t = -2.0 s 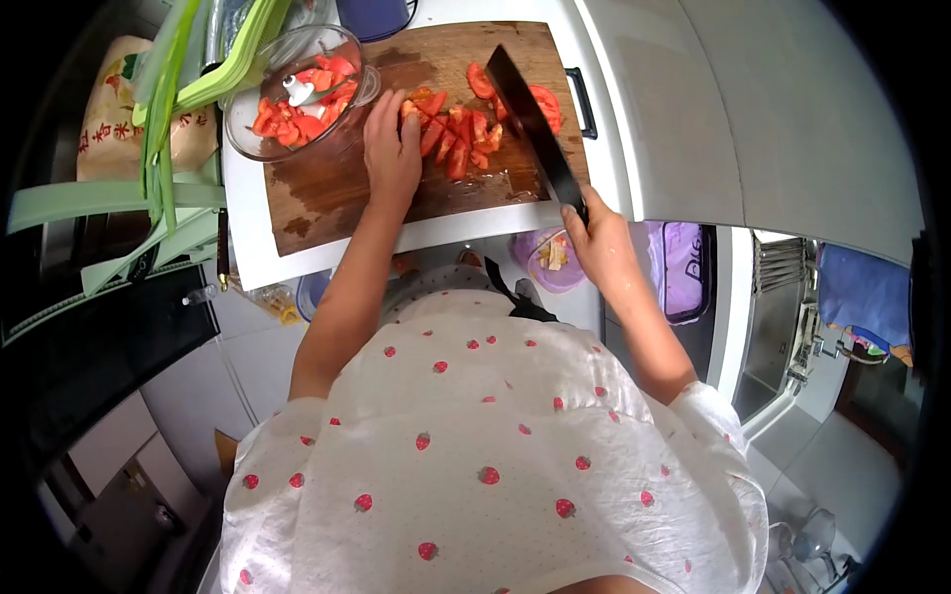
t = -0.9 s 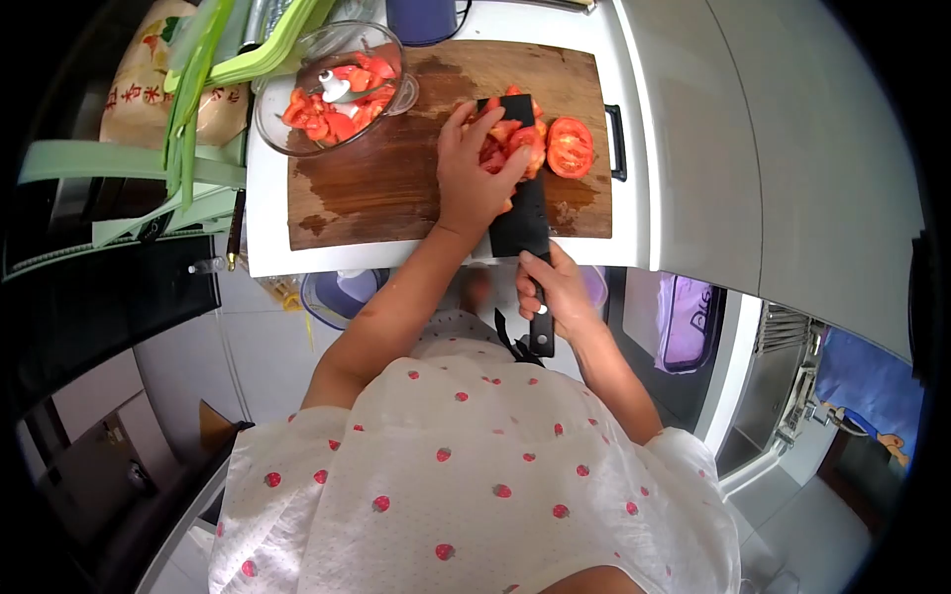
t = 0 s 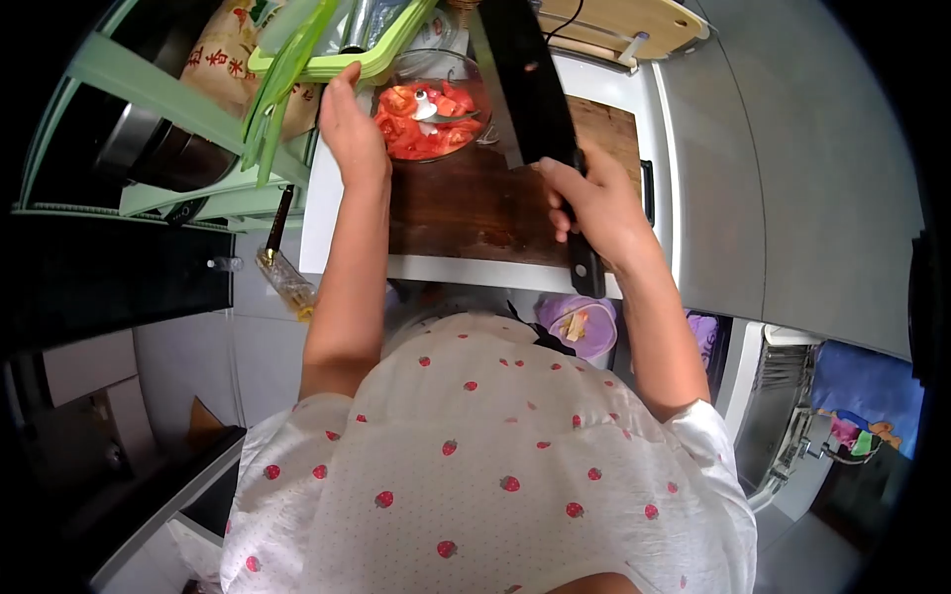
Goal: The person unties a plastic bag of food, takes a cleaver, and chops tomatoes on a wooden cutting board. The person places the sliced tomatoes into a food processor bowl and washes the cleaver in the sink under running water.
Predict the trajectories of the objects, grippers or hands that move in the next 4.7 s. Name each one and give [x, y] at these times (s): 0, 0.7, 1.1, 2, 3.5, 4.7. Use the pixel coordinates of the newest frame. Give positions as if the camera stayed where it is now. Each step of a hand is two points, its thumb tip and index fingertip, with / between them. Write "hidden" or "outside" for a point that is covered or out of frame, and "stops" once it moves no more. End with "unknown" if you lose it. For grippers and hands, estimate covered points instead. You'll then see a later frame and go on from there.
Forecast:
black cleaver: [535, 111] [680, 212] [668, 210] [697, 260] [690, 219] [619, 225]
tomato half: [615, 194] [615, 194] [615, 194] [615, 194] [617, 195] [554, 189]
small tomato scraps: [587, 164] [590, 172] [590, 179] [563, 267] hidden hidden
left hand: [335, 80]/[360, 62] [577, 166]/[593, 141] [585, 184]/[596, 171] [583, 261]/[580, 260] [608, 219]/[599, 176] [547, 191]/[539, 171]
right hand: [543, 164]/[546, 172] [666, 260]/[663, 266] [657, 258]/[654, 263] [684, 297]/[684, 295] [677, 260]/[676, 254] [623, 288]/[627, 284]

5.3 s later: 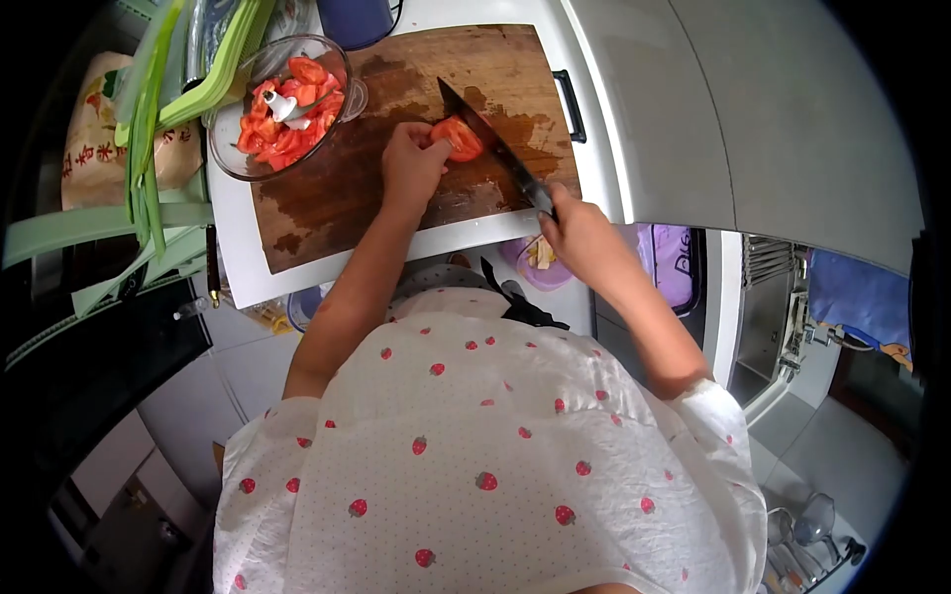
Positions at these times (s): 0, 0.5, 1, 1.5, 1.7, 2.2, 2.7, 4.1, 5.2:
black cleaver: [501, 150] [504, 145] [474, 131] [484, 148] [466, 142] [553, 154] [567, 168] [559, 179] [328, 74]
tomato half: [456, 140] [459, 136] [458, 139] [461, 139] [466, 137] [465, 131] [475, 136] [494, 133] [286, 113]
left hand: [447, 141]/[433, 132] [440, 139]/[427, 132] [439, 141]/[427, 141] [441, 144]/[429, 147] [441, 150]/[428, 151] [431, 136]/[422, 128] [443, 114]/[442, 104] [474, 106]/[466, 85] [201, 90]/[217, 73]
right hand: [540, 216]/[549, 198] [546, 213]/[554, 197] [511, 188]/[518, 172] [534, 215]/[539, 201] [507, 197]/[515, 185] [582, 222]/[588, 213] [596, 248]/[599, 236] [565, 221]/[568, 228] [342, 128]/[360, 133]

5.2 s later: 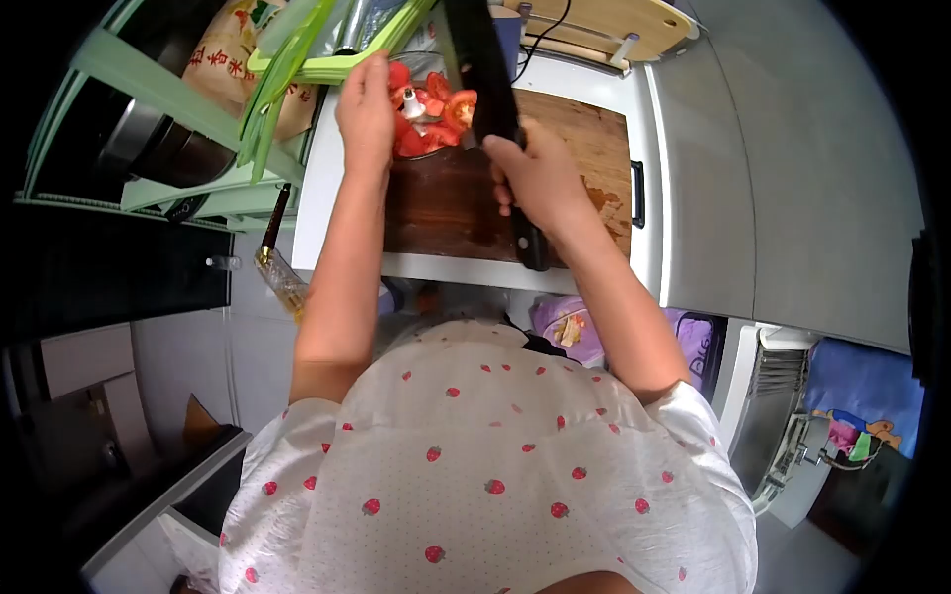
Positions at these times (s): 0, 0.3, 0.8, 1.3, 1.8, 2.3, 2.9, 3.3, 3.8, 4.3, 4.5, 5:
black cleaver: [490, 97] [555, 109] [623, 214] [623, 268] [566, 241] [604, 235] [540, 220] [532, 228] [510, 227] [502, 228] [496, 226] [491, 233]
left hand: [376, 58]/[386, 52] [330, 101]/[348, 91] [492, 174]/[502, 181] [403, 208]/[398, 186] unknown
right hand: [486, 141]/[496, 151] [551, 147]/[557, 158] [624, 250]/[621, 256] [617, 298]/[609, 306] [559, 272]/[562, 282] [595, 257]/[594, 273] [533, 249]/[540, 263] [520, 254]/[527, 274] [493, 255]/[498, 280] [484, 254]/[489, 275] [478, 255]/[486, 274] [468, 259]/[474, 276]

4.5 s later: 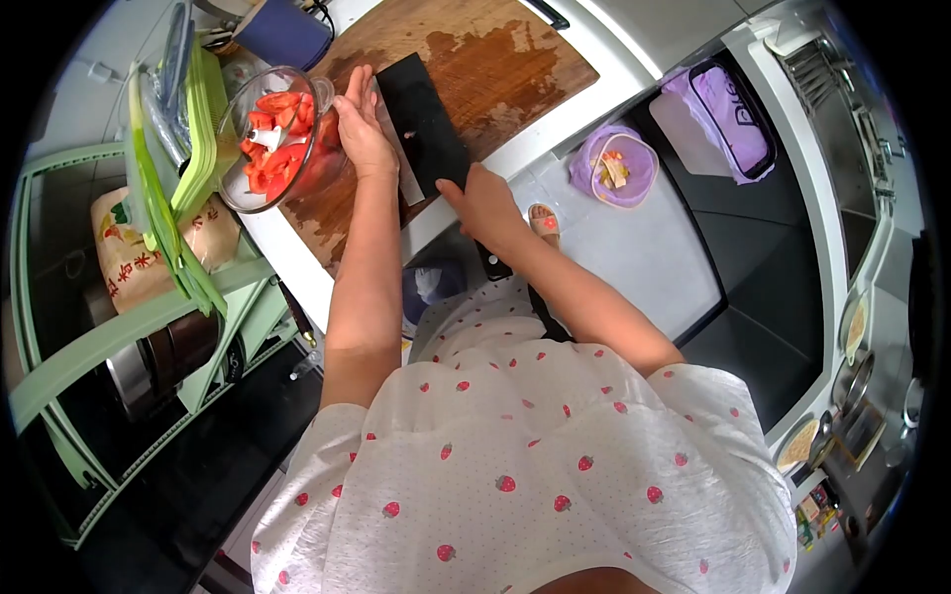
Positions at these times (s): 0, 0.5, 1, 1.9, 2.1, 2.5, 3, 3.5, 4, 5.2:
black cleaver: [432, 146] [432, 156] [530, 164] [877, 245] [879, 214] [875, 179] [859, 150] [853, 146] [845, 143] [852, 139]
left hand: [329, 98]/[359, 68] [358, 87]/[387, 64] [625, 152]/[651, 125] [868, 215]/[865, 217] [869, 199]/[866, 205] [868, 170]/[867, 180] [858, 150]/[858, 156] [854, 145]/[850, 149] [847, 149]/[844, 151] [853, 140]/[854, 144]
right hand: [441, 184]/[468, 192] [434, 196]/[458, 204] [570, 235]/[582, 246] [875, 252]/[868, 260] [877, 220]/[872, 226] [877, 187]/[871, 193] unknown

